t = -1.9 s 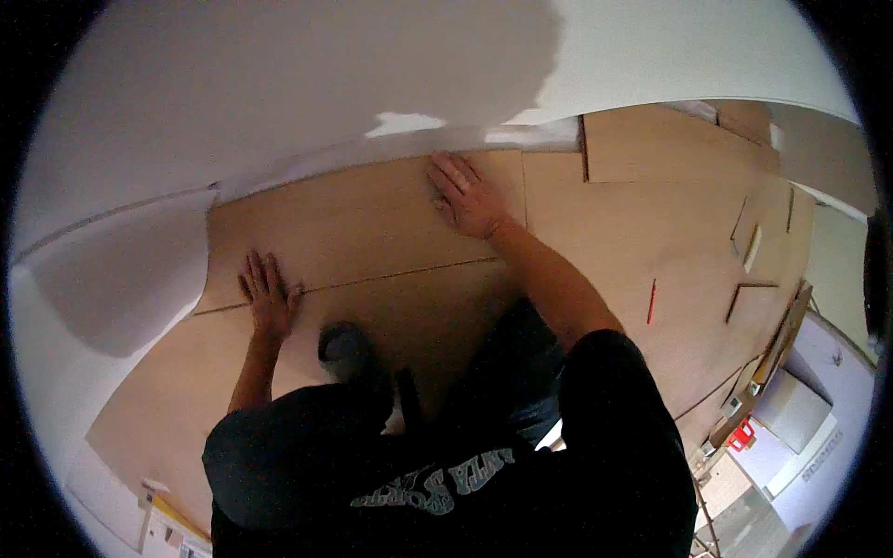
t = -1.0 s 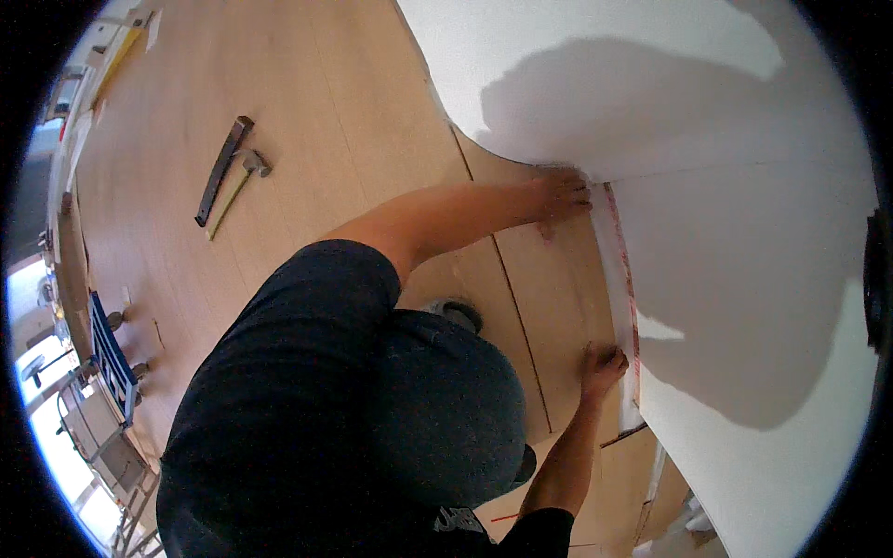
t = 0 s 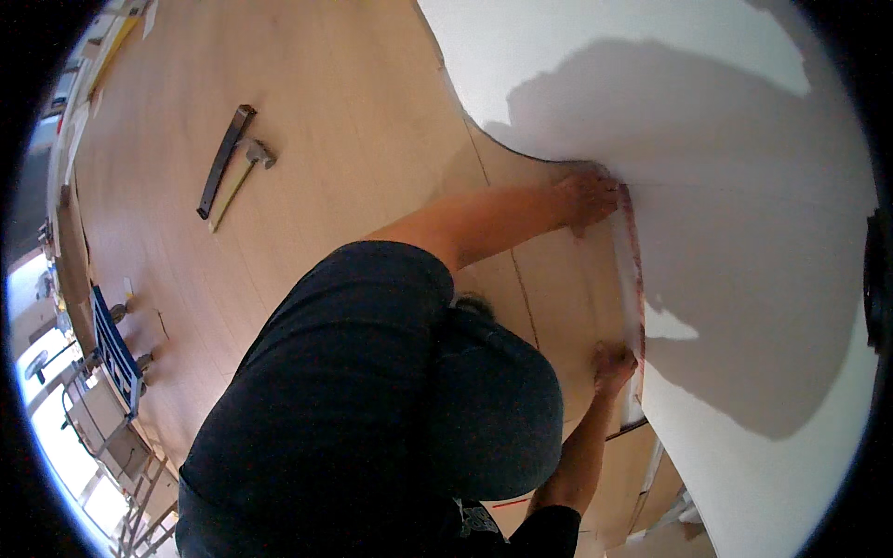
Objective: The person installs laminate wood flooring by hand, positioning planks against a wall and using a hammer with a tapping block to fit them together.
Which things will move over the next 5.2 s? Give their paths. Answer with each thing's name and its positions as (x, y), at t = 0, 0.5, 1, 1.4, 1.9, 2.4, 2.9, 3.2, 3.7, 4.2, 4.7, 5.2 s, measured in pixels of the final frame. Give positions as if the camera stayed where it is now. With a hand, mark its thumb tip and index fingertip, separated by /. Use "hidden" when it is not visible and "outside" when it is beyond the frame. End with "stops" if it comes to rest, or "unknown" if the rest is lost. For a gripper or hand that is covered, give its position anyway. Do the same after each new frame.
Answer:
laminate floor plank: (572, 296) (584, 287) (590, 304) (565, 320) (561, 317) (555, 320) (565, 299) stops
claw hammer with yellow handle: (244, 176) (244, 176) (244, 176) (244, 176) (244, 176) (244, 176) (244, 176) (280, 205) (326, 259) (326, 259) (326, 259) (336, 262)
black metal pull bar: (226, 159) (226, 159) (226, 159) (226, 159) (226, 159) (226, 159) (226, 159) (226, 159) (254, 185) (267, 214) (465, 310) (578, 272)
left hand: (575, 241)/(609, 206) (568, 248)/(594, 212) (516, 274)/(545, 255) (499, 255)/(530, 243) (437, 244)/(460, 223) (441, 273)/(453, 238) (360, 197)/(364, 182) (271, 200)/(262, 189) (267, 197)/(240, 185) (272, 226)/(262, 224) (447, 301)/(455, 294) (329, 223)/(342, 208)
right hand: (598, 347)/(613, 348) (583, 354)/(608, 353) (559, 364)/(582, 363) (552, 351)/(578, 349) (552, 350)/(577, 349) (555, 364)/(581, 361) (562, 353)/(589, 348) (570, 369)/(590, 360) (582, 422)/(596, 418) (560, 425)/(579, 417) (511, 344)/(523, 330) (587, 326)/(583, 325)

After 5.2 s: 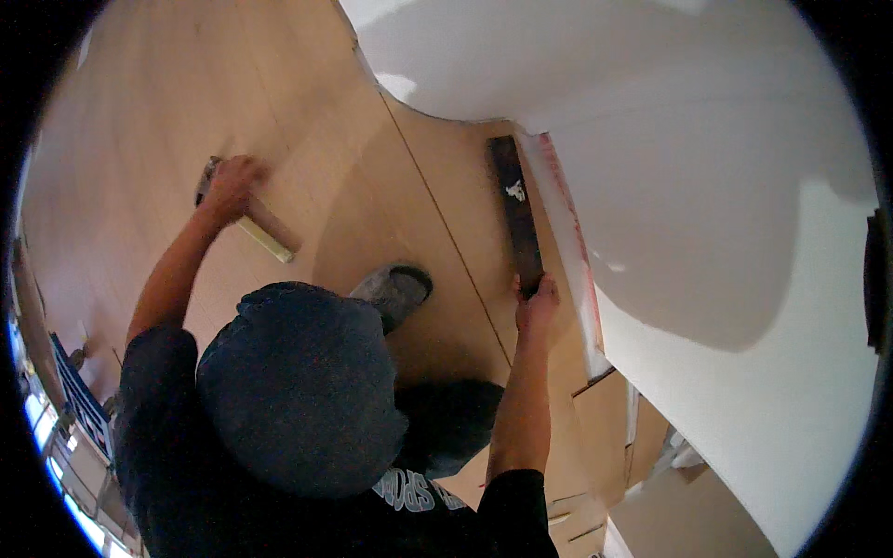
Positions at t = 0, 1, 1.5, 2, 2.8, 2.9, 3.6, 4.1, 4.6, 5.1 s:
claw hammer with yellow handle: (246, 220) (280, 192) (494, 232) (488, 237) (495, 220) (492, 216) (439, 194) (539, 355) (521, 411) hidden
black metal pull bar: (518, 212) (514, 194) (513, 166) (486, 173) (487, 169) (491, 171) (483, 165) (493, 168) stops
left hand: (243, 188)/(256, 172) (257, 207)/(267, 188) (433, 212)/(459, 199) (458, 172)/(483, 153) (462, 158)/(488, 145) (464, 158)/(490, 144) (457, 157)/(482, 145) (449, 173)/(467, 154) (405, 198)/(424, 175) (398, 195)/(418, 173)
right hand: (536, 273)/(532, 274) (539, 261)/(549, 262) (433, 265)/(447, 261) (439, 260)/(445, 260) (429, 213)/(425, 225) (427, 209)/(424, 222) (399, 215)/(403, 217) (534, 367)/(534, 377) (489, 418)/(488, 420) (511, 261)/(536, 241)

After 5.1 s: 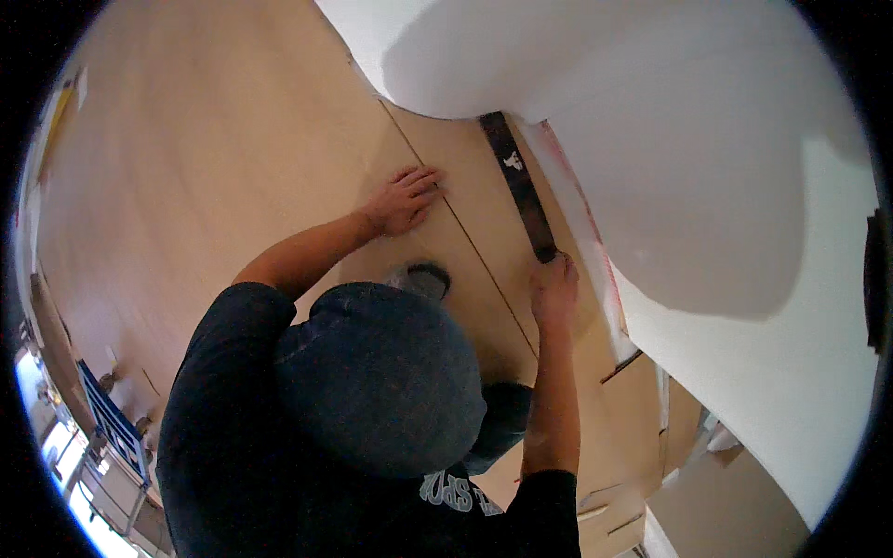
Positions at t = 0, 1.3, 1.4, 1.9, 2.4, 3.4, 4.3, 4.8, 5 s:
laminate floor plank: (513, 232) (513, 232) (513, 232) (513, 232) (497, 232) (499, 233) (504, 227) (495, 233) (487, 234)
black metal pull bar: (519, 186) (517, 179) (513, 181) (438, 210) (344, 211) (360, 211) stops
left hand: (425, 210)/(444, 189) (485, 196)/(513, 180) (496, 202)/(527, 189) (424, 215)/(445, 199) (363, 203)/(373, 170) (511, 151)/(507, 144) (458, 218)/(480, 191) (442, 212)/(463, 190) (437, 199)/(459, 187)
right hand: (537, 276)/(562, 257) (523, 247)/(544, 224) (523, 250)/(543, 229) (517, 250)/(527, 231) (519, 179)/(535, 174) (525, 186)/(533, 187) (555, 306)/(574, 300) (543, 314)/(563, 308) (537, 311)/(559, 303)

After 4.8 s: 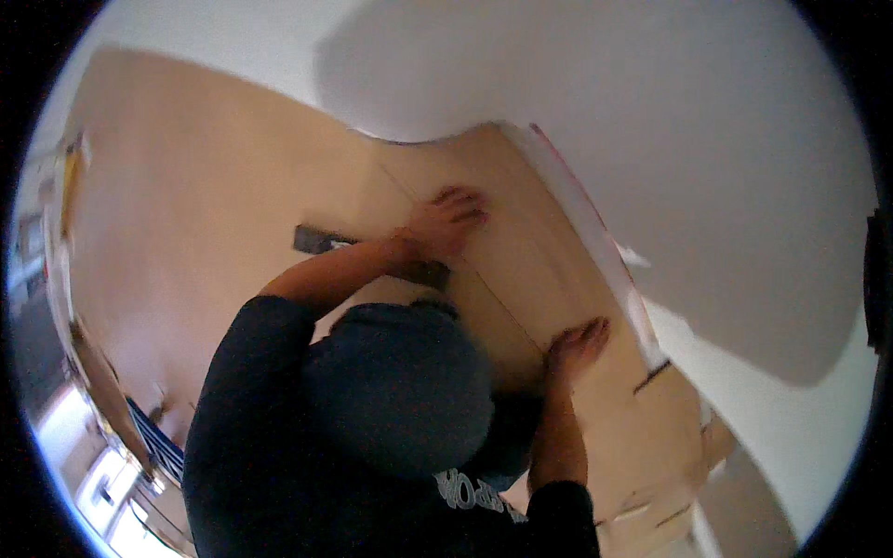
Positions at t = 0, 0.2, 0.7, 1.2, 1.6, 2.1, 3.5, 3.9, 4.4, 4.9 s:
laminate floor plank: (523, 251) (513, 253) (503, 244) (510, 237) (522, 249) (523, 250) (573, 230) stops
claw hammer with yellow handle: (578, 435) (578, 435) (578, 435) (578, 435) (578, 435) (578, 435) (578, 435) (578, 435) (631, 369) (630, 372)
black metal pull bar: (371, 255) (371, 255) (371, 255) (371, 255) (371, 255) (371, 255) (603, 297) (620, 303) (621, 311) (619, 314)
left hand: (464, 240)/(482, 215) (456, 229)/(477, 213) (442, 224)/(462, 204) (443, 221)/(462, 202) (444, 211)/(464, 197) (441, 212)/(460, 199) (587, 285)/(604, 287) (588, 253)/(605, 249) (623, 279)/(637, 266) (627, 284)/(640, 270)
right hand: (581, 328)/(600, 319) (575, 324)/(597, 313) (568, 315)/(587, 305) (573, 311)/(591, 302) (570, 311)/(590, 300) (567, 309)/(588, 298) (554, 335)/(574, 329) (573, 324)/(589, 329) (581, 355)/(590, 362) (594, 379)/(608, 376)

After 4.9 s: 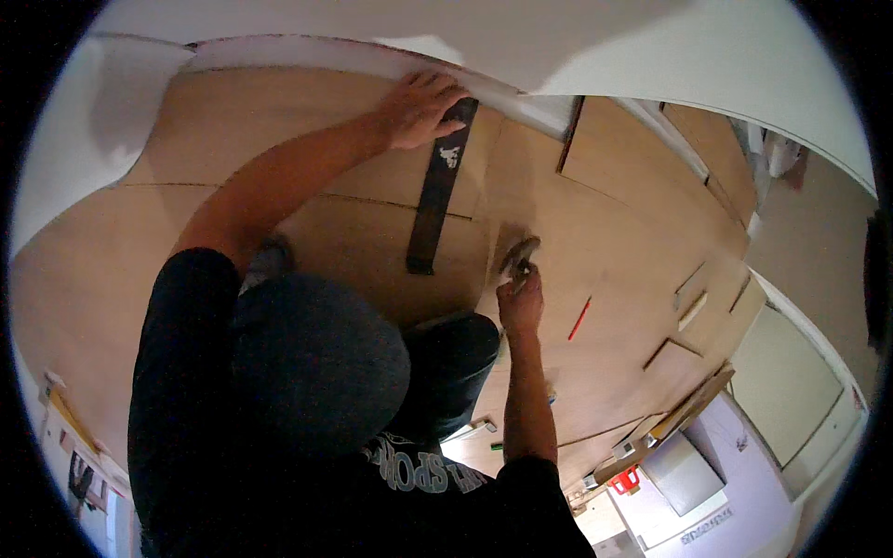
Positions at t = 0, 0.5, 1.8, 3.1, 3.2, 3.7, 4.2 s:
claw hammer with yellow handle: (520, 269) (446, 236) (464, 240) (447, 267) (482, 274) (480, 285) (494, 301)
black metal pull bar: (438, 186) (441, 183) (438, 183) (430, 193) (456, 187) stops
left hand: (457, 123)/(462, 91) (454, 123)/(462, 92) (452, 127)/(463, 90) (441, 140)/(452, 104) (446, 140)/(456, 105) (263, 66)/(257, 54) (246, 112)/(244, 81)
right hand: (507, 280)/(530, 262) (449, 255)/(450, 227) (469, 265)/(472, 235) (461, 279)/(465, 257) (490, 288)/(500, 264) (494, 286)/(505, 275) (526, 336)/(531, 333)

